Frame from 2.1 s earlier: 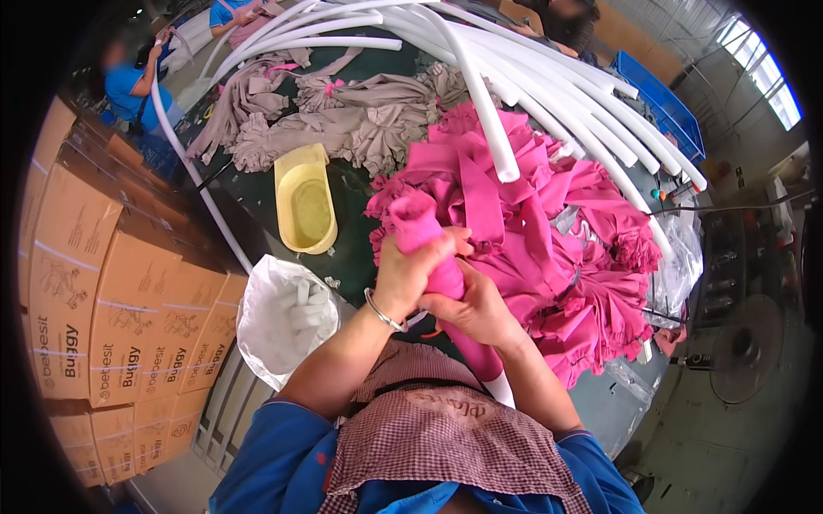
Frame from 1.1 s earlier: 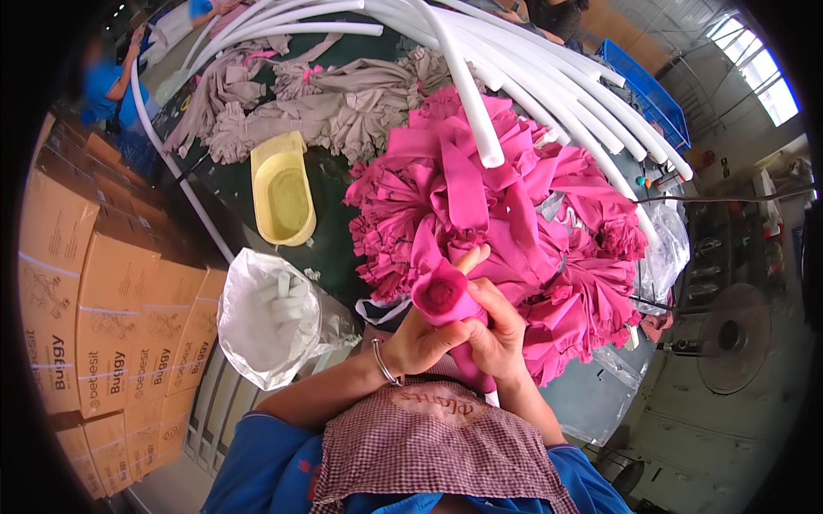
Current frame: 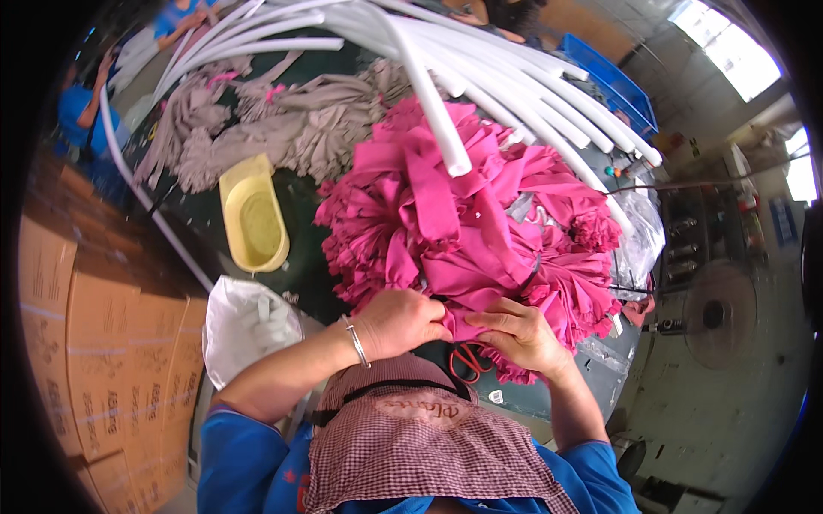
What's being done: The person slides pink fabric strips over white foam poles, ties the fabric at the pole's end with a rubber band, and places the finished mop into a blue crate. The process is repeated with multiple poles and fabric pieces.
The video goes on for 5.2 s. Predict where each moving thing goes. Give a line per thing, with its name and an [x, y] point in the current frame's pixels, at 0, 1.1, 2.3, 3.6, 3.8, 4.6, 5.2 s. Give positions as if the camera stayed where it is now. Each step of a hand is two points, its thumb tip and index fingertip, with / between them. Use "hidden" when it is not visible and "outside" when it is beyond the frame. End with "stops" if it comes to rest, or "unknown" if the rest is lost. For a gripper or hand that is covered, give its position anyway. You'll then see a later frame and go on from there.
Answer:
white foam pole: hidden [549, 332] [438, 359] [415, 317] [416, 325] [427, 335] [336, 355]
pink fabric sleeve: [459, 321] [498, 259] [400, 282] [375, 238] [390, 251] [408, 292] [288, 323]
left hand: [445, 336]/[429, 320] [435, 275]/[461, 253] [380, 216]/[374, 223] [389, 219]/[383, 220] [400, 233]/[393, 227] [405, 236]/[397, 234] [396, 394]/[420, 368]
right hand: [482, 337]/[471, 316] [527, 327]/[539, 309] [416, 346]/[415, 345] [411, 335]/[427, 327] [403, 334]/[407, 342] [447, 419]/[448, 413] [428, 382]/[424, 373]

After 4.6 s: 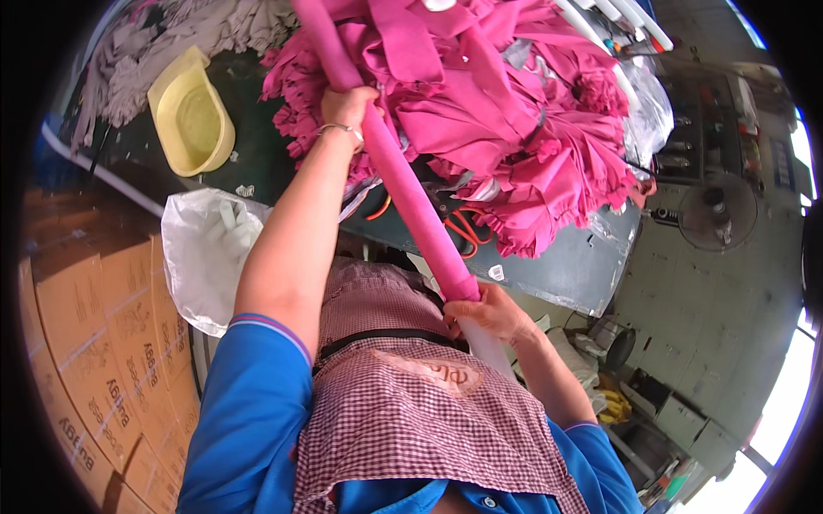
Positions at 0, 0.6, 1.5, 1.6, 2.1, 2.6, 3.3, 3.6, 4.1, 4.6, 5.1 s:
white foam pole: [414, 206] [303, 247] [351, 241] [355, 241] [362, 256] [335, 269] [296, 287] [343, 192] [249, 316] [266, 336] [249, 350]
pink fabric sleeve: [386, 154] [237, 221] [314, 296] [315, 295] [315, 301] [319, 285] [296, 287] [343, 192] [249, 316] [266, 336] [249, 350]
red-handled scissors: [460, 225] [460, 225] [454, 260] [454, 261] [445, 275] [459, 235] stops
short white foam offcut: hidden hidden hidden hidden hidden [431, 151] [195, 262] hidden hidden hidden hidden
left hand: [376, 90]/[366, 90] [384, 284]/[409, 247] [386, 207]/[387, 207] [391, 207]/[391, 209] [410, 223]/[407, 220] [399, 216]/[399, 202] [254, 240]/[268, 214] [352, 245]/[332, 233] [313, 260]/[285, 230] [295, 275]/[270, 264] [292, 301]/[270, 295]
right hand: [448, 309]/[448, 300] [420, 265]/[414, 252] [435, 288]/[442, 233] [434, 287]/[441, 230] [424, 276]/[444, 266] [462, 239]/[474, 215] [309, 234]/[303, 221] [343, 104]/[343, 107] [329, 187]/[321, 184] [296, 213]/[296, 210] [300, 261]/[285, 253]

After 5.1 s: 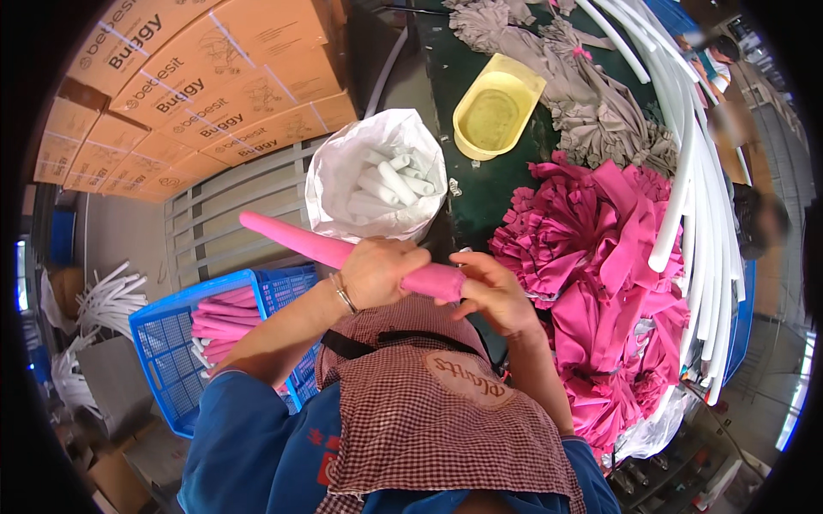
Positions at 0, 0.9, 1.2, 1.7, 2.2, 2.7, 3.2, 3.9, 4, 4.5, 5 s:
white foam pole: [350, 256] [246, 342] hidden hidden hidden hidden hidden hidden hidden hidden hidden
pink fabric sleeve: [350, 256] [246, 342] hidden hidden hidden hidden hidden hidden hidden hidden hidden
white foam pole: [684, 167] [684, 167] [684, 167] [684, 167] [687, 155] [624, 262] [632, 352] [584, 350] [591, 357] [625, 350] [644, 351]
pink fabric sleeve: [623, 249] [623, 249] [623, 249] [623, 249] [623, 249] [623, 249] [623, 249] [623, 249] [623, 249] [623, 249] [632, 223]
left hand: [414, 280]/[416, 261] [280, 352]/[268, 330] [311, 269]/[312, 255] [496, 250]/[506, 246] [555, 287]/[556, 285] [655, 187]/[648, 203] [481, 484]/[486, 484] [574, 362]/[588, 350] [585, 323]/[601, 315] [480, 121]/[493, 109] [632, 228]/[634, 224]
right hand: [463, 278]/[457, 260] [422, 287]/[417, 275] [433, 298]/[432, 288] [622, 298]/[642, 296] [639, 306]/[657, 287] outside [588, 395]/[635, 375] [534, 368]/[570, 347] [555, 367]/[594, 348] [598, 360]/[635, 354] [627, 338]/[666, 336]

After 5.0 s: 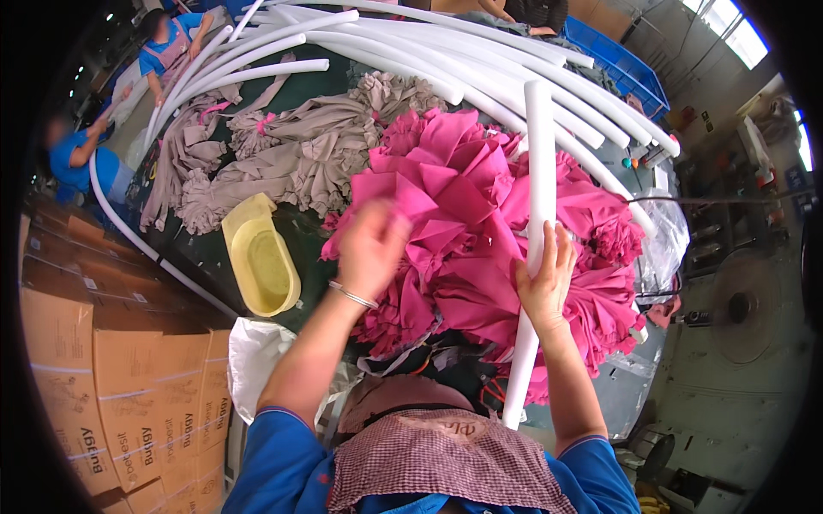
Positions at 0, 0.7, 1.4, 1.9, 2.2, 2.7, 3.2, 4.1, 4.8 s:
white foam pole: [538, 276] [475, 310] stops
pink fabric sleeve: [409, 203] [264, 249] [345, 279] [341, 284] [342, 282] [334, 279] [344, 267] [333, 257] [335, 255]
left hand: [401, 221]/[400, 215] [229, 277]/[216, 238] [362, 346]/[358, 329] [350, 334]/[347, 331] [359, 334]/[354, 331] [367, 336]/[361, 322] [360, 322]/[349, 315] [371, 324]/[365, 309] [398, 314]/[394, 301]
right hand: [527, 264]/[551, 223] [362, 310]/[365, 295] [398, 317]/[391, 313] [388, 329]/[389, 330] [380, 332]/[379, 333] [389, 311]/[395, 316] [383, 331]/[388, 336] [394, 314]/[392, 307] [414, 310]/[412, 303]

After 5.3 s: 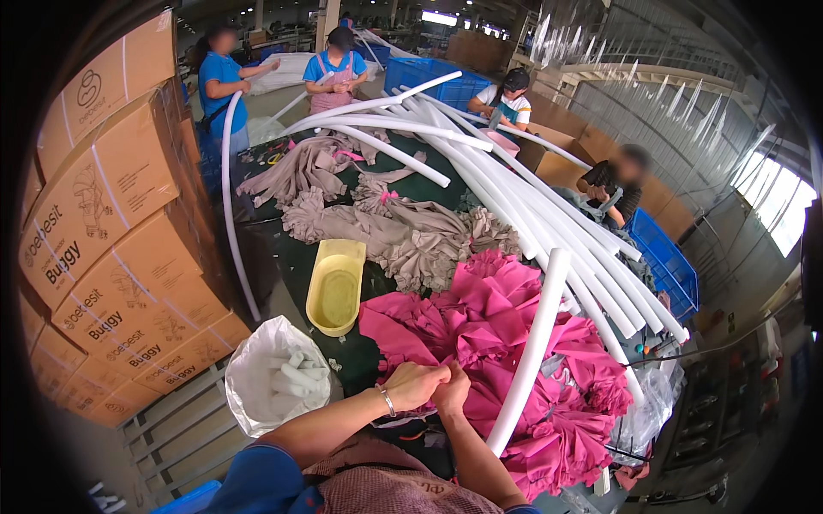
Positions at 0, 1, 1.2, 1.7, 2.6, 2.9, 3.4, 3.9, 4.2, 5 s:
white foam pole: [534, 353] [534, 353] [528, 354] [482, 418] [447, 427] [449, 433] [440, 444] [434, 457] [430, 469] [432, 462]
pink fabric sleeve: [396, 337] [398, 337] [393, 329] [383, 323] [399, 330] [404, 336] [388, 344] [387, 347] [407, 349] [412, 347]
left hand: [437, 380]/[442, 378] [426, 369]/[426, 365] [414, 356]/[412, 354] [422, 351]/[420, 349] [420, 369]/[421, 366] [425, 381]/[425, 376] [430, 370]/[432, 377] [422, 379]/[423, 385] [433, 395]/[433, 400] [440, 376]/[440, 380]
right hand: [433, 371]/[442, 373] [438, 371]/[443, 365] [510, 342]/[540, 322] [473, 425]/[477, 377] [434, 388]/[438, 365] [433, 388]/[441, 361] [416, 396]/[426, 383] [411, 440]/[419, 433] [412, 431]/[420, 428] [417, 419]/[430, 421]

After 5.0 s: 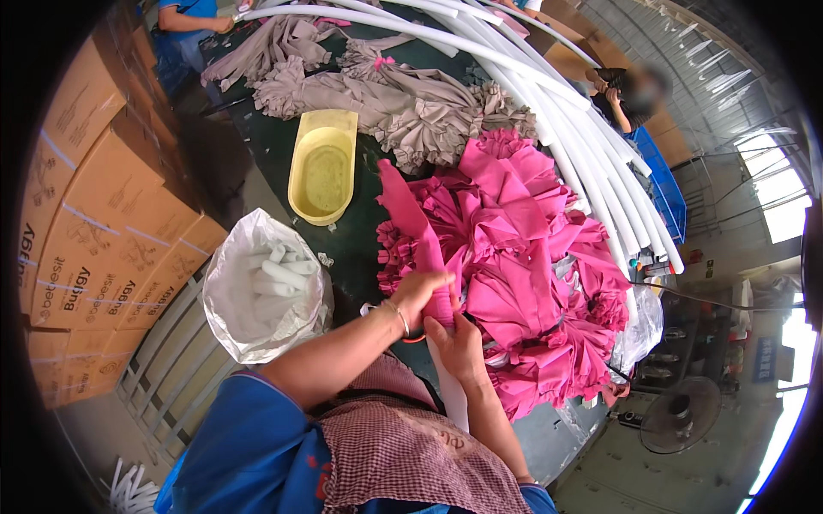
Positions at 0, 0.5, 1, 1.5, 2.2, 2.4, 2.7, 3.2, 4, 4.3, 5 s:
white foam pole: [450, 379] [466, 361] [482, 361] [488, 365] [468, 339] [471, 366] [473, 365] [497, 382] [500, 395] [495, 397] [474, 399]
pink fabric sleeve: [419, 238] [446, 231] [458, 208] [482, 212] [465, 220] [452, 245] [456, 241] [506, 260] [497, 294] [486, 279] [438, 273]
left hand: [452, 273]/[451, 276] [468, 257]/[471, 258] [484, 222]/[483, 204] [504, 220]/[501, 200] [483, 224]/[482, 234] [470, 230]/[471, 239] [476, 224]/[478, 228] [534, 281]/[541, 269] [525, 307]/[532, 280] [508, 286]/[517, 274] [448, 208]/[449, 216]
right hand: [428, 325]/[439, 325] [446, 303]/[459, 297] [458, 292]/[472, 284] [473, 288]/[488, 283] [438, 289]/[439, 294] [441, 329]/[442, 328] [446, 340]/[447, 338] [491, 305]/[503, 277] [497, 331]/[504, 275] [480, 302]/[481, 271] [440, 373]/[442, 359]

